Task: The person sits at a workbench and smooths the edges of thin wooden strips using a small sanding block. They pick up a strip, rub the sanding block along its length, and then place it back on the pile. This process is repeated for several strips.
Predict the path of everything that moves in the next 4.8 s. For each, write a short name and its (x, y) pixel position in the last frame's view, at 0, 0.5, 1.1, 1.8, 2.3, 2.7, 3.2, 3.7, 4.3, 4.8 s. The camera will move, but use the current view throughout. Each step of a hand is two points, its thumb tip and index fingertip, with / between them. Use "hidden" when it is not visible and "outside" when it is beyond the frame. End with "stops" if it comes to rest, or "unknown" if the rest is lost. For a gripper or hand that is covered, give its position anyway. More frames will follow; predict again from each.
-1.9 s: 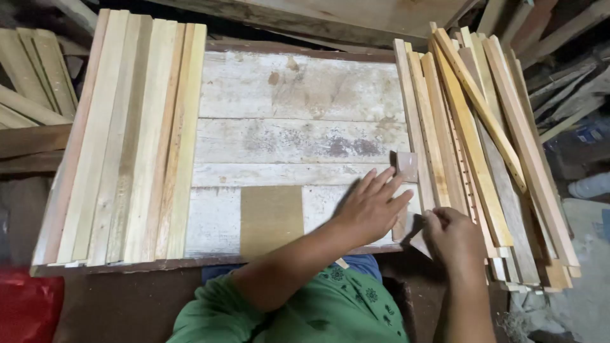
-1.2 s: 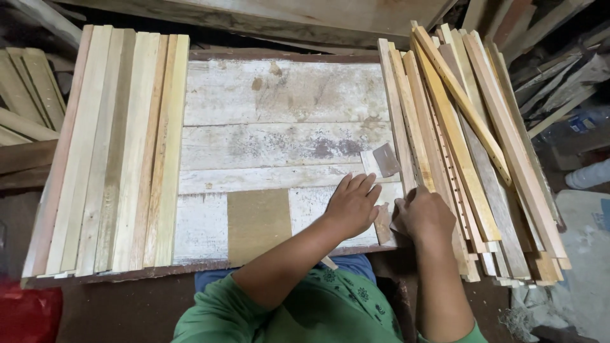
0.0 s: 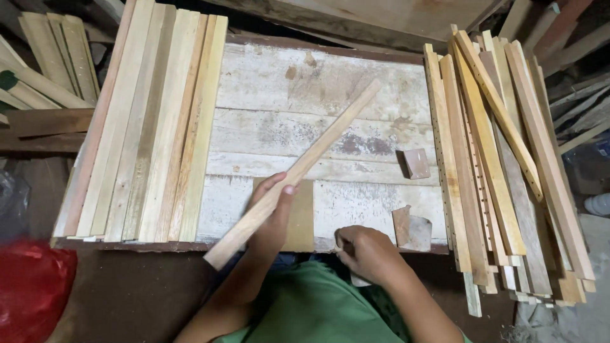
pale wooden strip with holes: (295, 173) (259, 207) (247, 210) (248, 208) (249, 205) (246, 202) (243, 206) (244, 204) (241, 203) (240, 207)
folded sandpaper piece: (355, 272) (354, 183) (296, 185) (338, 134) (324, 143) (272, 182) (292, 166) (326, 142) (295, 160) (339, 137)
left hand: (291, 189)/(285, 176) (238, 221)/(243, 212) (231, 214)/(242, 210) (247, 202)/(256, 197) (244, 203)/(256, 196) (241, 200)/(252, 194) (247, 194)/(256, 191) (248, 195)/(255, 189) (252, 195)/(250, 191) (265, 202)/(267, 186)
right hand: (343, 253)/(348, 252) (360, 169)/(370, 155) (335, 212)/(292, 172) (362, 156)/(343, 122) (333, 158)/(326, 136) (293, 196)/(272, 174) (311, 192)/(290, 155) (343, 167)/(333, 132) (305, 182)/(295, 148) (345, 147)/(345, 124)

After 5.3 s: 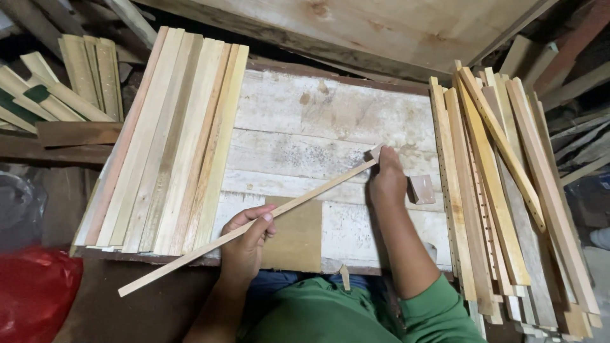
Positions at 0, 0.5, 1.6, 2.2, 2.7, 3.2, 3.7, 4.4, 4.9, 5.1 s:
folded sandpaper piece: (377, 153) (373, 155) (373, 163) (356, 169) (367, 164) (370, 162) (362, 159) (347, 175) (373, 167) (303, 202)
left hand: (270, 215)/(276, 207) (273, 219)/(275, 213) (273, 222)/(274, 204) (269, 219)/(272, 209) (267, 218)/(269, 211) (271, 220)/(271, 210) (271, 221)/(274, 210) (278, 221)/(280, 211) (275, 223)/(277, 214) (277, 227)/(277, 220)
right hand: (383, 166)/(382, 147) (381, 167)/(380, 146) (380, 179)/(379, 155) (364, 184)/(364, 162) (373, 180)/(375, 159) (374, 181)/(377, 157) (379, 186)/(370, 153) (351, 193)/(353, 169) (377, 186)/(381, 163) (322, 234)/(309, 198)

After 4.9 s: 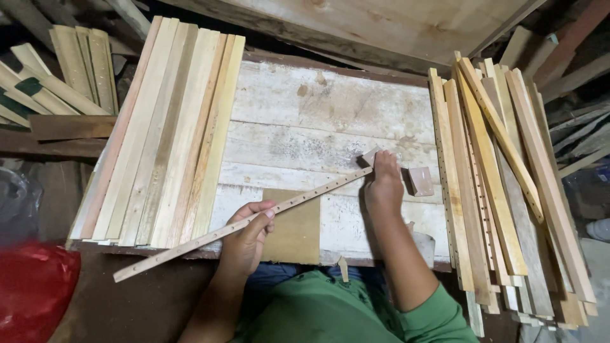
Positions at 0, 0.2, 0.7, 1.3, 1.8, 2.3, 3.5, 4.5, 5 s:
pale wooden strip with holes: (259, 218) (258, 223) (256, 221) (256, 218) (250, 194) (265, 108) (273, 203) (259, 199) (257, 198)
folded sandpaper piece: (372, 157) (302, 193) (304, 199) (284, 202) (362, 172) (341, 207) (341, 160) (284, 192) (330, 156)
left hand: (273, 213)/(276, 204) (276, 217)/(276, 210) (276, 214)/(272, 202) (271, 213)/(266, 202) (268, 190)/(259, 180) (321, 194)/(317, 189) (231, 220)/(254, 210) (247, 203)/(250, 194) (249, 197)/(248, 192)
right hand: (376, 177)/(380, 153) (321, 225)/(308, 188) (324, 223)/(309, 194) (304, 225)/(289, 197) (366, 184)/(364, 167) (335, 212)/(332, 213) (359, 169)/(342, 149) (289, 202)/(284, 178) (330, 172)/(333, 150)

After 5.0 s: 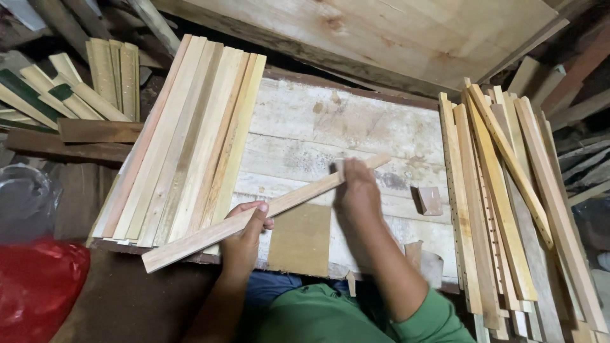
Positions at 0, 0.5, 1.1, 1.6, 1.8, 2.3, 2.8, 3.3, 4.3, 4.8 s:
pale wooden strip with holes: (272, 208) (270, 210) (268, 213) (269, 213) (265, 218) (267, 216) (269, 219) stops
folded sandpaper piece: (342, 171) (360, 164) (351, 170) (373, 167) (281, 215) (305, 194) (365, 178) (378, 173) (367, 179) (325, 196)
left hand: (264, 207)/(263, 202) (262, 207)/(263, 206) (270, 213)/(265, 205) (261, 219)/(265, 208) (259, 215)/(265, 213) (258, 214)/(264, 212) (266, 223)/(267, 211) stops
right hand: (342, 187)/(345, 165) (362, 177)/(366, 157) (356, 189)/(360, 161) (384, 185)/(379, 158) (297, 221)/(281, 204) (317, 212)/(309, 181) (374, 193)/(371, 170) (384, 185)/(385, 163) (366, 189)/(375, 168) (318, 209)/(327, 182)

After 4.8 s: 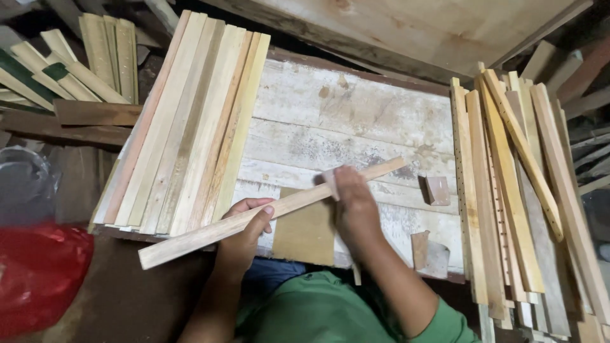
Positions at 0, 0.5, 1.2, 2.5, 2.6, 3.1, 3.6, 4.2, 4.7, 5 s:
pale wooden strip with holes: (276, 209) (275, 210) (275, 209) (286, 212) (284, 211) (289, 207) (284, 207) (279, 212) (252, 195) (223, 133)
folded sandpaper piece: (332, 183) (297, 197) (363, 171) (392, 171) (350, 185) (375, 168) (380, 170) (406, 165) (279, 185) (244, 127)
left hand: (271, 207)/(271, 201) (266, 208)/(270, 205) (272, 211)/(269, 206) (269, 210)/(271, 211) (270, 206)/(275, 204) (268, 200)/(270, 201) (271, 205)/(271, 201) (266, 209)/(269, 203) (247, 222)/(237, 203) (194, 247)/(175, 240)
right hand: (324, 197)/(333, 169) (316, 208)/(303, 184) (377, 189)/(368, 159) (407, 195)/(401, 162) (360, 201)/(356, 173) (390, 191)/(385, 160) (387, 173)/(377, 186) (417, 182)/(407, 161) (266, 154)/(271, 164) (222, 102)/(245, 105)

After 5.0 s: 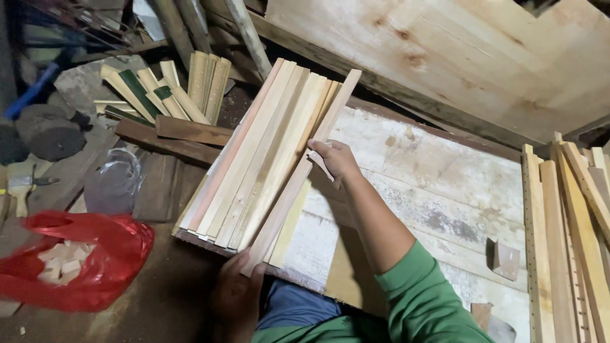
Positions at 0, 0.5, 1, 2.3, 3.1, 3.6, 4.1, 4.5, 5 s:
pale wooden strip with holes: (304, 168) (284, 161) (280, 158) (279, 164) stops
folded sandpaper piece: (320, 164) (290, 142) (282, 165) (511, 317) (442, 273) (426, 240) (410, 261) (447, 237) (441, 229)
yellowish wooden strip with holes: (537, 248) (537, 248) (537, 248) (536, 252) (446, 196) (389, 243) (330, 253) stops
left hand: (262, 266)/(247, 256) (259, 241)/(251, 240) (263, 240)/(206, 220) (460, 318)/(466, 285) (459, 302)/(444, 273) (350, 298)/(357, 290) (344, 243)/(347, 232) (335, 247)/(345, 246) (353, 246)/(352, 245)
right hand: (309, 141)/(322, 144) (280, 136)/(296, 140) (266, 170)/(286, 171) (528, 310)/(539, 317) (447, 249)/(444, 246) (416, 206)/(418, 219) (414, 227)/(391, 239) (441, 240)/(453, 237) (438, 237)/(447, 218)

